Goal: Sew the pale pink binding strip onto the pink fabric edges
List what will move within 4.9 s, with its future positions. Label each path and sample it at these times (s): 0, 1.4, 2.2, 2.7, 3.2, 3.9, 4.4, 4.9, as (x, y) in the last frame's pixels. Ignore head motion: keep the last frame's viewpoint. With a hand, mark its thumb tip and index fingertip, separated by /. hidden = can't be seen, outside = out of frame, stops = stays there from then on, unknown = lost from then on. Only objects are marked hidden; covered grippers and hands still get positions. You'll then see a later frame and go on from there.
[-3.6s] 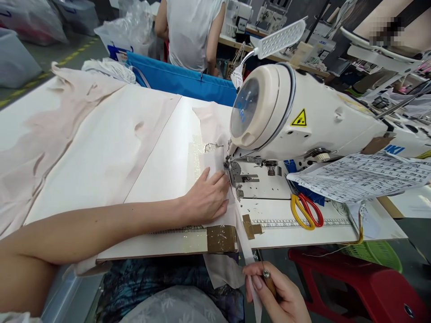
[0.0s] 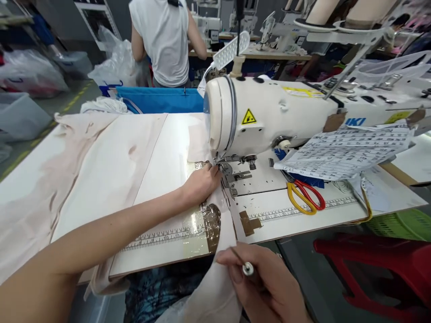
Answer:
pale pink sheer fabric piece: (222, 220) (216, 187) (218, 194) (232, 209) (230, 209) (231, 217) (229, 224) (222, 223)
pale pink binding strip: (238, 226) (225, 195) (227, 197) (238, 221) (238, 220) (237, 213) (235, 209) (230, 199)
wooden-handled awl: (249, 268) (229, 192) (229, 196) (268, 277) (261, 270) (258, 247) (249, 226) (242, 213)
left hand: (214, 176)/(215, 180) (208, 173)/(211, 173) (215, 177)/(219, 179) (217, 187)/(221, 182) (214, 191)/(221, 182) (213, 185)/(220, 179) stops
right hand: (235, 266)/(218, 260) (231, 196)/(226, 188) (234, 204)/(231, 193) (267, 282)/(253, 266) (254, 270)/(245, 262) (248, 246)/(241, 235) (245, 228)/(235, 218) (240, 216)/(231, 209)

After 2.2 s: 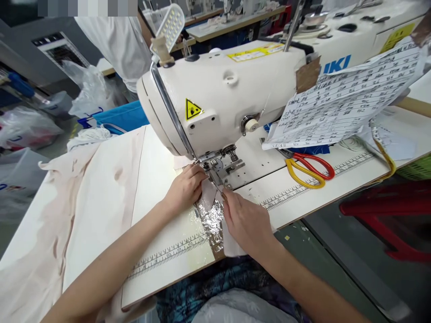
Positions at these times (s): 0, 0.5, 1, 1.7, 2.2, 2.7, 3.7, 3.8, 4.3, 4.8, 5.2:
pale pink sheer fabric piece: (210, 196) (227, 208) (227, 208) (230, 216) (228, 225) (221, 226) (213, 218) (209, 219) (209, 216) (209, 203) (208, 203)
pale pink binding strip: (221, 196) (237, 219) (238, 218) (234, 211) (230, 208) (222, 198) (215, 192) (215, 192) (221, 206) hidden hidden
wooden-handled awl: (223, 195) (280, 276) (273, 268) (263, 243) (248, 223) (237, 211) (227, 204) (221, 208) (226, 231) (222, 192) (222, 192)
left hand: (203, 179)/(208, 179) (208, 189)/(213, 181) (207, 193)/(212, 181) (204, 187)/(211, 178) (200, 186)/(212, 180) (201, 186)/(210, 181) (204, 189)/(207, 176) (204, 189)/(208, 177) (201, 175)/(204, 177) stops
right hand: (229, 201)/(224, 191) (280, 280)/(261, 268) (264, 270)/(255, 261) (252, 245)/(244, 233) (243, 226)/(233, 217) (236, 215)/(226, 209) (223, 206)/(215, 199) (218, 211)/(209, 204) (221, 232)/(211, 221) (225, 196)/(220, 189) (224, 196)/(219, 189)

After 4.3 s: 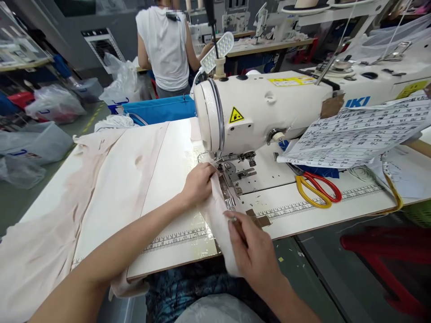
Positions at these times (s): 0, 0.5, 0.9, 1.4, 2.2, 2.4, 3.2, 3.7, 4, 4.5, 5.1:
pale pink sheer fabric piece: (219, 211) (219, 200) (219, 200) (219, 200) (219, 199) (219, 199) (219, 200) (218, 199) (217, 199) (217, 199) (226, 218)
pale pink binding strip: (235, 202) hidden hidden hidden hidden hidden hidden hidden hidden hidden (240, 209)
wooden-handled awl: (236, 224) (234, 192) (233, 193) (232, 192) (233, 192) (233, 191) (233, 191) (232, 191) (232, 191) (231, 190) (251, 234)
left hand: (215, 173)/(217, 176) (216, 174)/(218, 177) (216, 174)/(218, 177) (216, 174)/(218, 177) (216, 173)/(217, 174) (217, 173)/(217, 175) (217, 173)/(217, 175) (215, 175)/(215, 176) (213, 175)/(214, 176) (213, 173)/(214, 176) (217, 186)/(226, 183)
right hand: (232, 224)/(224, 213) (237, 196)/(232, 189) (235, 196)/(230, 189) (236, 195)/(231, 188) (235, 196)/(231, 189) (236, 196)/(231, 189) (235, 195)/(231, 189) (233, 195)/(230, 188) (233, 195)/(230, 188) (234, 194)/(230, 187) (255, 237)/(246, 229)

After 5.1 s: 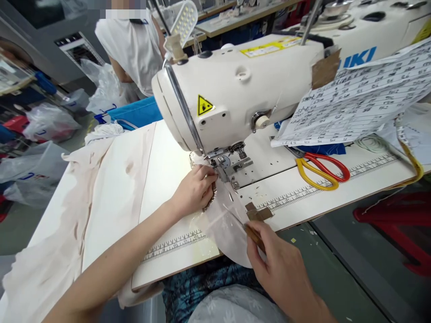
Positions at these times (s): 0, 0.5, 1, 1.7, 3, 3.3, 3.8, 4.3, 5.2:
pale pink sheer fabric piece: (224, 218) (227, 224) (228, 222) (230, 222) (212, 198) (207, 180) (199, 170) (198, 165) (193, 159)
pale pink binding strip: (238, 204) (238, 204) (238, 204) (238, 204) (226, 198) (233, 201) (243, 219) stops
wooden-handled awl: (251, 232) (253, 243) (251, 233) (245, 222) (230, 214) (235, 217) (253, 214) (257, 215) (249, 209)
left hand: (211, 185)/(221, 180) (218, 192)/(225, 178) (217, 190)/(222, 174) (220, 198)/(222, 180) (206, 184)/(213, 173) (221, 197)/(223, 183) (220, 197)/(222, 183) (222, 199)/(223, 183) (221, 194)/(221, 178)
right hand: (255, 235)/(245, 228) (257, 247)/(244, 230) (256, 237)/(243, 223) (248, 226)/(239, 214) (233, 217)/(225, 209) (238, 221)/(229, 212) (253, 219)/(246, 211) (254, 218)/(247, 209) (245, 212)/(245, 193)

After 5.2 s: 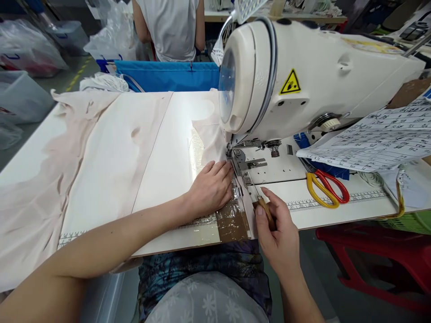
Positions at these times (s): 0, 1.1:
pale pink sheer fabric piece: (213, 142) (210, 130)
pale pink binding strip: (249, 214) (231, 176)
wooden-handled awl: (263, 206) (230, 181)
left hand: (233, 185)/(234, 170) (224, 173)/(229, 163)
right hand: (259, 208)/(261, 190) (233, 187)/(229, 180)

